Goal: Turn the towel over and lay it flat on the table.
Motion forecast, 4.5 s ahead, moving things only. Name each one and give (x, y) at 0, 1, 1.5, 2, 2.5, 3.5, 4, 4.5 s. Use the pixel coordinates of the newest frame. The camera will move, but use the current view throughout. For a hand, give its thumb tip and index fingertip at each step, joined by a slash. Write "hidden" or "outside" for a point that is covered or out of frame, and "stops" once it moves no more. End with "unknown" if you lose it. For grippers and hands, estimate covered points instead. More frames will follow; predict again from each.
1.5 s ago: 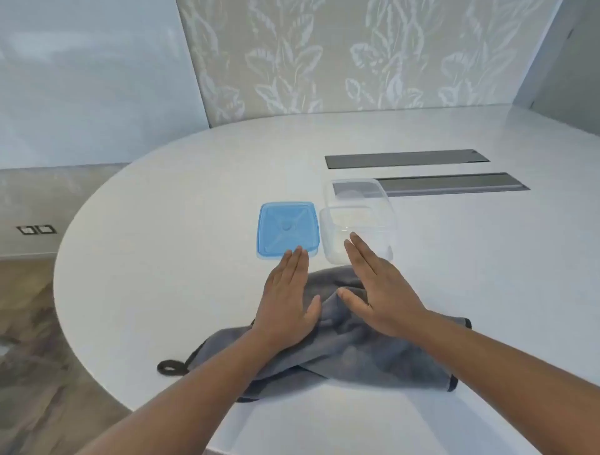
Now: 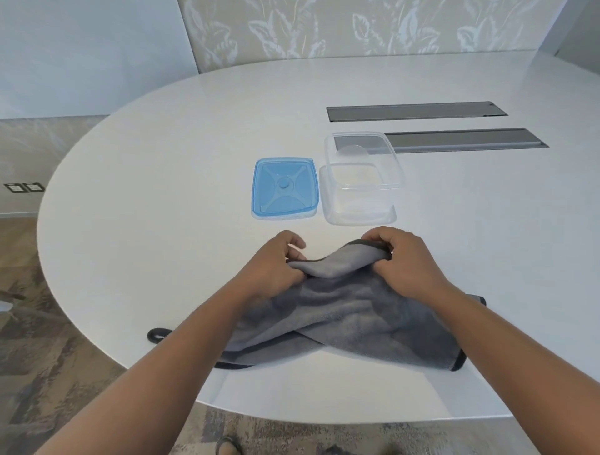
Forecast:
gray and orange towel: (336, 308) (326, 268) (342, 289) (337, 329) (336, 328) (338, 325) (345, 310) (345, 315)
left hand: (302, 277)/(305, 252) (331, 235)/(314, 213) (276, 328)/(285, 325) (288, 257)/(281, 252) (260, 268)/(268, 263) (249, 250)/(255, 248) (326, 309)/(318, 281) (347, 343)/(324, 272)
right hand: (382, 267)/(361, 242) (402, 253)/(402, 251) (409, 334)/(405, 309) (384, 270)/(389, 274) (388, 267)/(374, 253) (399, 263)/(407, 261) (386, 309)/(393, 296) (425, 373)/(418, 350)

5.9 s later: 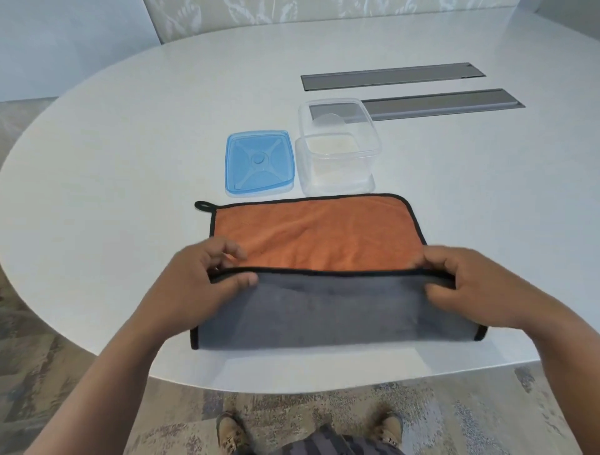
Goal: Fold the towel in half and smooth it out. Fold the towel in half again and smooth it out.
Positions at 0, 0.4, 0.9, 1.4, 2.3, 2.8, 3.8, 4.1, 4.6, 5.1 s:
gray and orange towel: (328, 277) (327, 267) (321, 251) (318, 244) (321, 241) (318, 249) (316, 251) (315, 252) (332, 246) (352, 232)
left hand: (253, 276)/(244, 263) (212, 259)/(217, 261) (210, 217)/(212, 216) (217, 205)/(216, 207) (317, 251)/(302, 210) (290, 251)/(261, 216) (229, 235)/(219, 215) (234, 246)/(208, 241) (263, 212)/(262, 206) (349, 271)/(313, 215)
right hand: (429, 290)/(404, 283) (423, 256)/(420, 219) (419, 212)/(430, 199) (407, 203)/(399, 196) (343, 241)/(359, 207) (351, 250)/(369, 212) (310, 237)/(324, 196) (292, 259)/(305, 222) (297, 249)/(305, 219) (347, 219)/(337, 199)

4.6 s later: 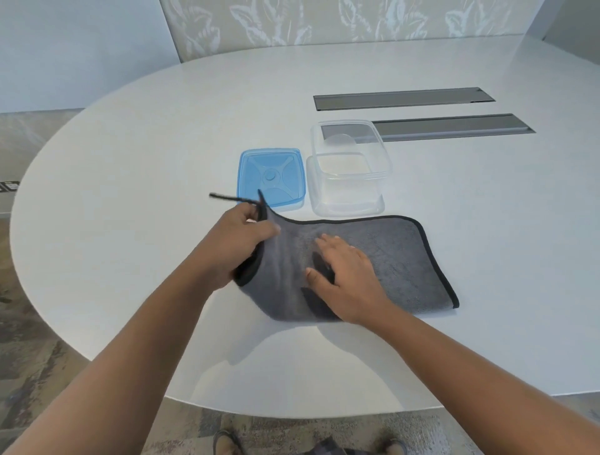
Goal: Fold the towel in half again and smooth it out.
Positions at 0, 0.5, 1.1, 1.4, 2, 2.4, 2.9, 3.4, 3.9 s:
gray and orange towel: (342, 266) (363, 253) (373, 257) (378, 259) (384, 265) (383, 267) (375, 272) (372, 286) (376, 291)
left hand: (275, 230)/(274, 224) (359, 293)/(324, 235) (320, 293)/(341, 265) (324, 291)/(350, 265) (332, 294)/(366, 259) (348, 312)/(371, 271) (350, 219)/(361, 218) (344, 244)/(331, 246) (337, 244)/(334, 251)
right hand: (306, 268)/(316, 237) (358, 240)/(348, 219) (403, 246)/(393, 224) (420, 249)/(415, 220) (434, 256)/(422, 236) (407, 254)/(410, 231) (382, 271)/(386, 239) (382, 287)/(379, 255) (378, 256)/(373, 237)

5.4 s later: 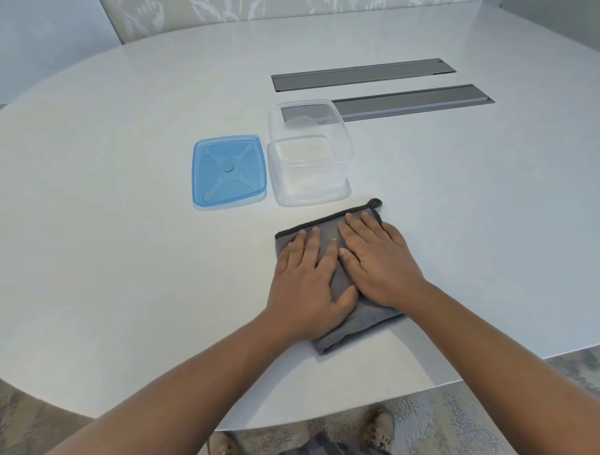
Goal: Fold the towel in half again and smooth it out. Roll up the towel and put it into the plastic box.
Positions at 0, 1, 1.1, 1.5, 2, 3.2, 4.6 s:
gray and orange towel: (339, 276) (300, 277) (299, 276) (310, 276) (301, 271) (300, 242) (299, 243)
left hand: (354, 286)/(334, 238) (289, 345)/(292, 249) (289, 347)/(288, 246) (260, 247)/(258, 226) (296, 323)/(287, 295) (254, 227)/(252, 227) (282, 235)/(276, 210)
right hand: (344, 248)/(341, 221) (297, 266)/(311, 225) (299, 264)/(312, 226) (273, 266)/(283, 223) (340, 323)/(323, 290) (347, 213)/(349, 217) (306, 229)/(309, 204)

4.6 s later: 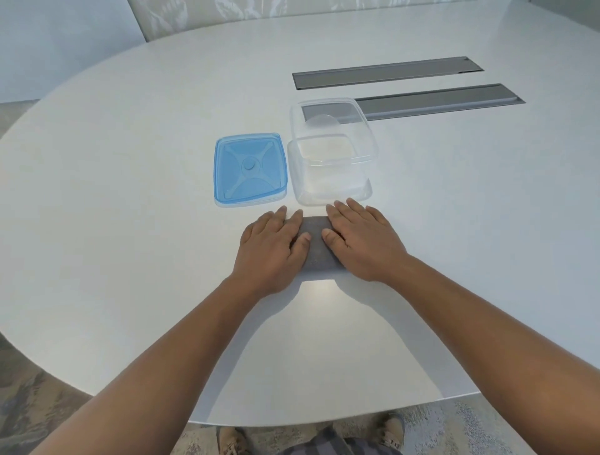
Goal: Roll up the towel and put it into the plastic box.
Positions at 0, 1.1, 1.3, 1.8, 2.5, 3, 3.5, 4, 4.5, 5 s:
gray and orange towel: (319, 242) (316, 240) (316, 243) (321, 235) (321, 224) (314, 233) (316, 233) (299, 226) (292, 210) (319, 185)
left hand: (303, 234)/(297, 209) (284, 229)/(268, 232) (286, 234)/(273, 237) (293, 203)/(291, 177) (310, 182)/(288, 172) (304, 211)/(314, 199) (317, 229)/(329, 182) (325, 204)/(314, 186) (279, 195)/(298, 197) (298, 137)/(312, 158)
right hand: (327, 229)/(330, 204) (333, 228)/(350, 231) (325, 235)/(330, 222) (316, 225)/(309, 217) (318, 193)/(318, 197) (313, 219)/(326, 189) (323, 217)/(308, 179) (314, 202)/(291, 198) (276, 254)/(303, 209) (333, 184)/(355, 153)

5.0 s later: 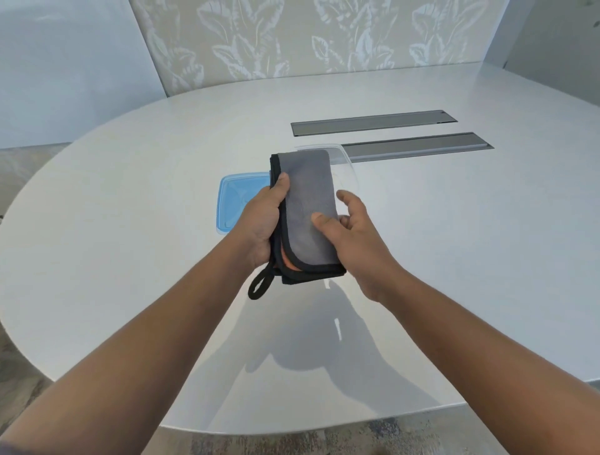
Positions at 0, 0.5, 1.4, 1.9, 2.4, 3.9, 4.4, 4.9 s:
gray and orange towel: (306, 214) (324, 161) (327, 145) (323, 171) (323, 185) (322, 193) (323, 191) (320, 187)
left hand: (287, 175)/(301, 192) (305, 147)/(291, 124) (312, 145)/(308, 121) (314, 168)/(310, 153) (307, 181)/(310, 179) (320, 204)/(320, 175) (324, 212)/(332, 169) (296, 154)/(304, 142)
right hand: (315, 211)/(335, 188) (334, 158)/(340, 126) (332, 144)/(335, 123) (331, 162)/(334, 152) (337, 184)/(332, 178) (331, 195)/(327, 180) (330, 195)/(329, 187) (336, 174)/(330, 171)

